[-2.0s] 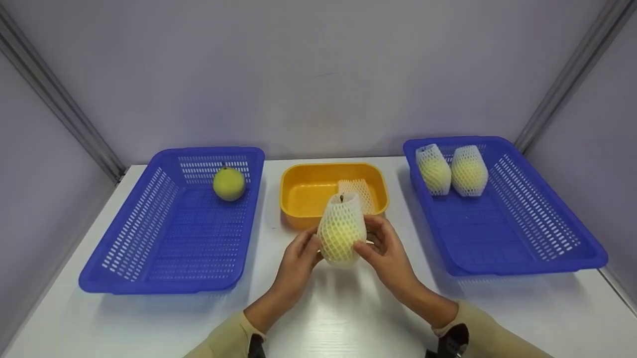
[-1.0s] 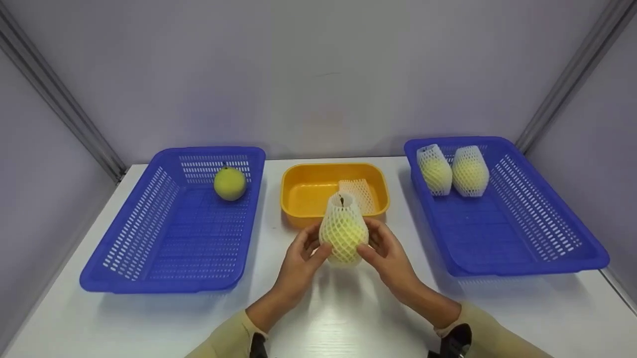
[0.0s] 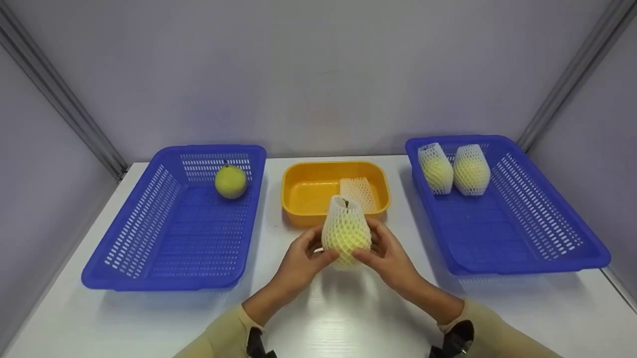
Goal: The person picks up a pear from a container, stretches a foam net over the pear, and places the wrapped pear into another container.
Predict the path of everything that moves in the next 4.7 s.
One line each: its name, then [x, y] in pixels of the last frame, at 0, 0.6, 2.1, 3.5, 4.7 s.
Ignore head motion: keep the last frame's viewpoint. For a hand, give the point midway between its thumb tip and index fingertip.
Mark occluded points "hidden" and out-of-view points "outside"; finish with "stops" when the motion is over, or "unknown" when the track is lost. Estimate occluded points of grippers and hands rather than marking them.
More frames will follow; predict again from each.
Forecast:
yellow pear in white foam net: [346, 235] [350, 252] [435, 144] [447, 195] [453, 200]
left hand: [338, 233] [343, 249] [417, 239] [458, 258] [428, 236]
right hand: [354, 231] [355, 250] [437, 141] [443, 197] [453, 162]

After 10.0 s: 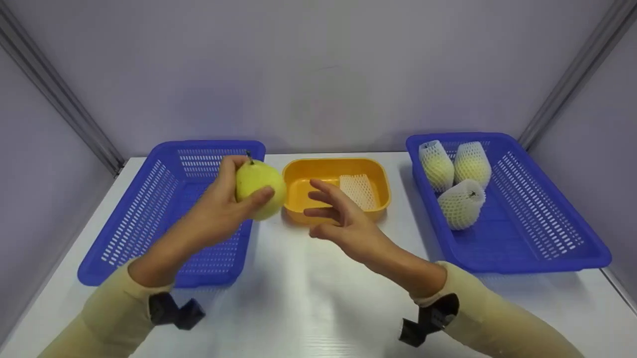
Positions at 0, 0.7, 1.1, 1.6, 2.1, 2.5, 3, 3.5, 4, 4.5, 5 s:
yellow-green pear: [260, 190] [315, 240] [332, 249] [341, 257] [343, 257] stops
left hand: [266, 173] [323, 226] [335, 241] [340, 251] [342, 250] [343, 241] [315, 219] [315, 214] stops
right hand: [311, 203] [322, 230] [338, 241] [347, 251] [349, 250] [352, 244] [358, 241] [364, 192] [369, 174] [365, 183] [365, 197]

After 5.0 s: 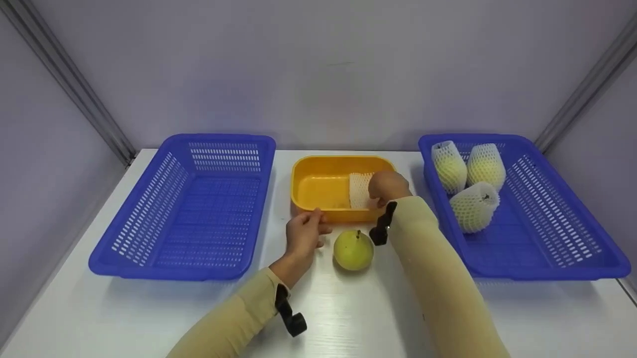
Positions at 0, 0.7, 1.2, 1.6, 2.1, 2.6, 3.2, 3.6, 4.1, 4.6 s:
white foam net sleeve: [363, 191] [361, 186] [362, 175] [360, 161] [343, 174] [346, 225] [343, 235] [343, 231] [355, 234] [356, 236]
left hand: [324, 212] [325, 211] [323, 212] [319, 212] [328, 200] [334, 202] [345, 212] [341, 211] [337, 206] [338, 218]
right hand: [374, 196] [374, 187] [377, 177] [378, 171] [361, 190] [357, 236] [358, 225] [361, 211] [366, 227] [374, 231]

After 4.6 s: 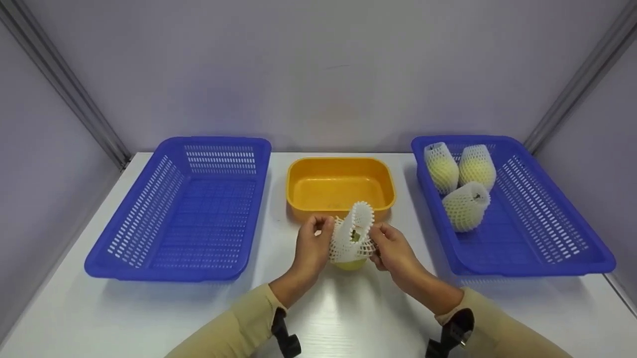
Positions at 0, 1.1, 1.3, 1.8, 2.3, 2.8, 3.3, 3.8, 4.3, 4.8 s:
yellow-green pear: [349, 252] [349, 252] [349, 252] [350, 249] [349, 250] [349, 251] [349, 250] [348, 252] [349, 249] [350, 234]
left hand: [334, 219] [333, 219] [346, 227] [350, 241] [345, 245] [347, 247] [349, 238] [347, 243] [347, 241] [346, 223]
right hand: [368, 231] [372, 233] [364, 234] [354, 243] [355, 247] [356, 247] [354, 238] [355, 243] [355, 244] [360, 226]

